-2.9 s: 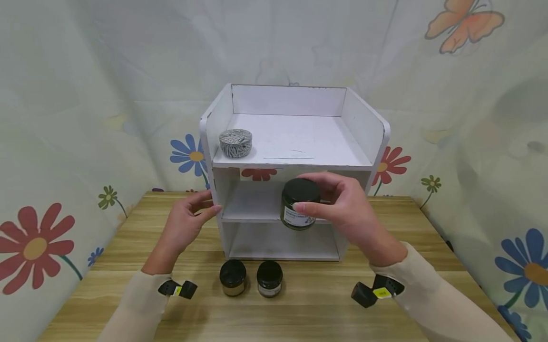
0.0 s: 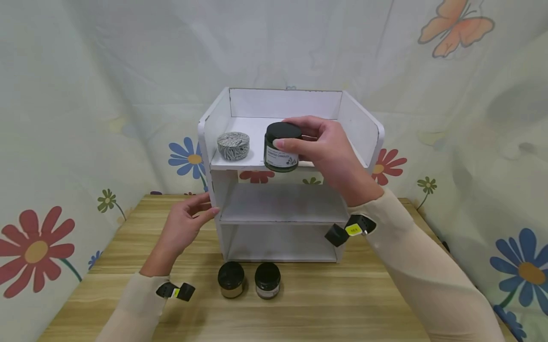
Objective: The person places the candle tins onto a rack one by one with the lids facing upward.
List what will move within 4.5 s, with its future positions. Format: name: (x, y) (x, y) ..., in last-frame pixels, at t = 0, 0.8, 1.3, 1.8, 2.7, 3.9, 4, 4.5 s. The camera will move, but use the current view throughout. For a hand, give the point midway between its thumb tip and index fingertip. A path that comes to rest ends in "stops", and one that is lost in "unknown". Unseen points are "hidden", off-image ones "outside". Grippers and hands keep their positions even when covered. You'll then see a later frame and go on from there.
dark green candle jar with white label: (282, 146) (275, 137) (274, 133) (271, 134) (269, 139) stops
right hand: (274, 133) (266, 126) (264, 122) (262, 122) (259, 128) stops

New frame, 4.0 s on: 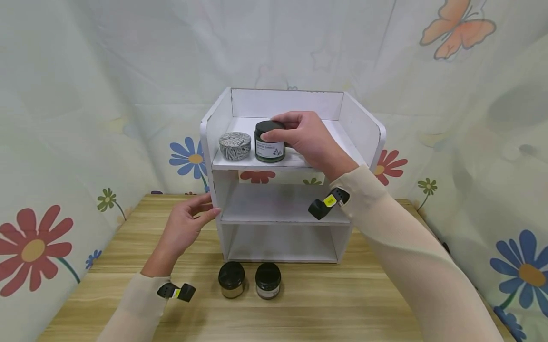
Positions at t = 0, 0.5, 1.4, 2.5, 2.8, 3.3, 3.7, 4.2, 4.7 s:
right hand: (260, 131) (260, 132) (273, 128) (291, 140) (292, 152) (290, 171) (287, 188) (282, 212) (277, 233)

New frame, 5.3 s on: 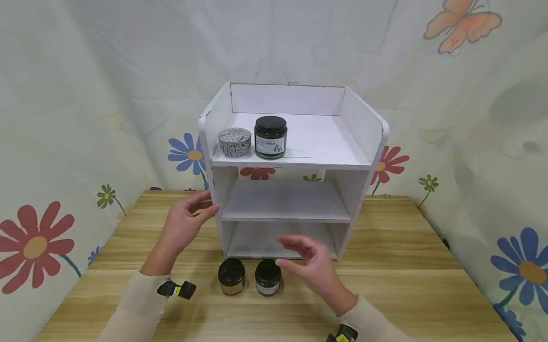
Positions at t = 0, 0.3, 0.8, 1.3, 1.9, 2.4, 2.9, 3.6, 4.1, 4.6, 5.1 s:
right hand: (274, 249) (269, 257) (268, 262) (264, 267) stops

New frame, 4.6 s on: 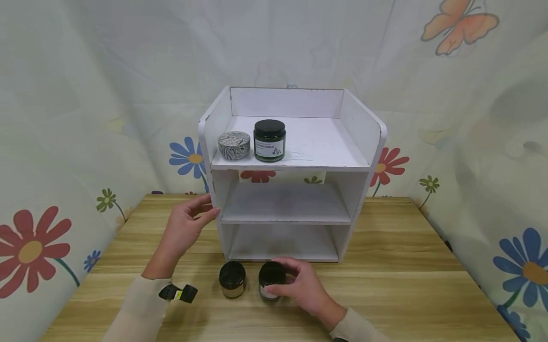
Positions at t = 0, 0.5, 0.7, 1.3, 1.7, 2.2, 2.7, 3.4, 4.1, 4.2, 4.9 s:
dark green candle jar with white label: (271, 281) (272, 281) (272, 281) (272, 284) (275, 284) (277, 286) (279, 282) (279, 275) (277, 269) (277, 268) (275, 261)
right hand: (263, 273) (263, 273) (263, 273) (264, 275) (266, 276) (269, 277) (271, 273) (271, 267) (269, 259) (269, 258) (267, 251)

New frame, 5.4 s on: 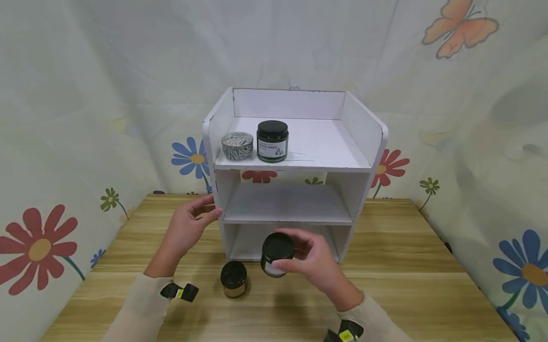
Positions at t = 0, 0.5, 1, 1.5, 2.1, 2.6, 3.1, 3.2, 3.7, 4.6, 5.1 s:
dark green candle jar with white label: (277, 255) (278, 249) (279, 245) (281, 242) (283, 238) (286, 234) (288, 231) (289, 229) (292, 225) (295, 215) (295, 207)
right hand: (270, 244) (271, 239) (272, 235) (273, 233) (276, 229) (278, 224) (280, 221) (281, 220) (284, 215) (287, 204) (287, 196)

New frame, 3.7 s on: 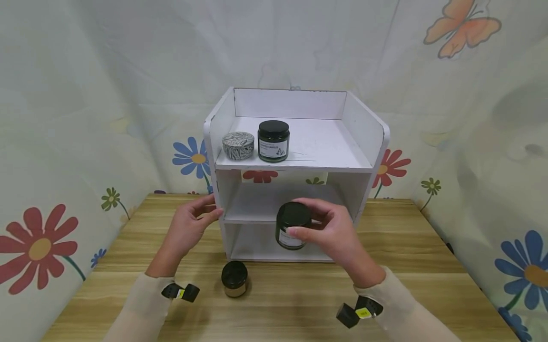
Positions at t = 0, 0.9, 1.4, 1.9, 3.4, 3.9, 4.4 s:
dark green candle jar with white label: (293, 225) (296, 215) (296, 207) (297, 197) (306, 168) (309, 155) (309, 147)
right hand: (285, 215) (288, 204) (288, 196) (289, 185) (298, 156) (301, 142) (301, 134)

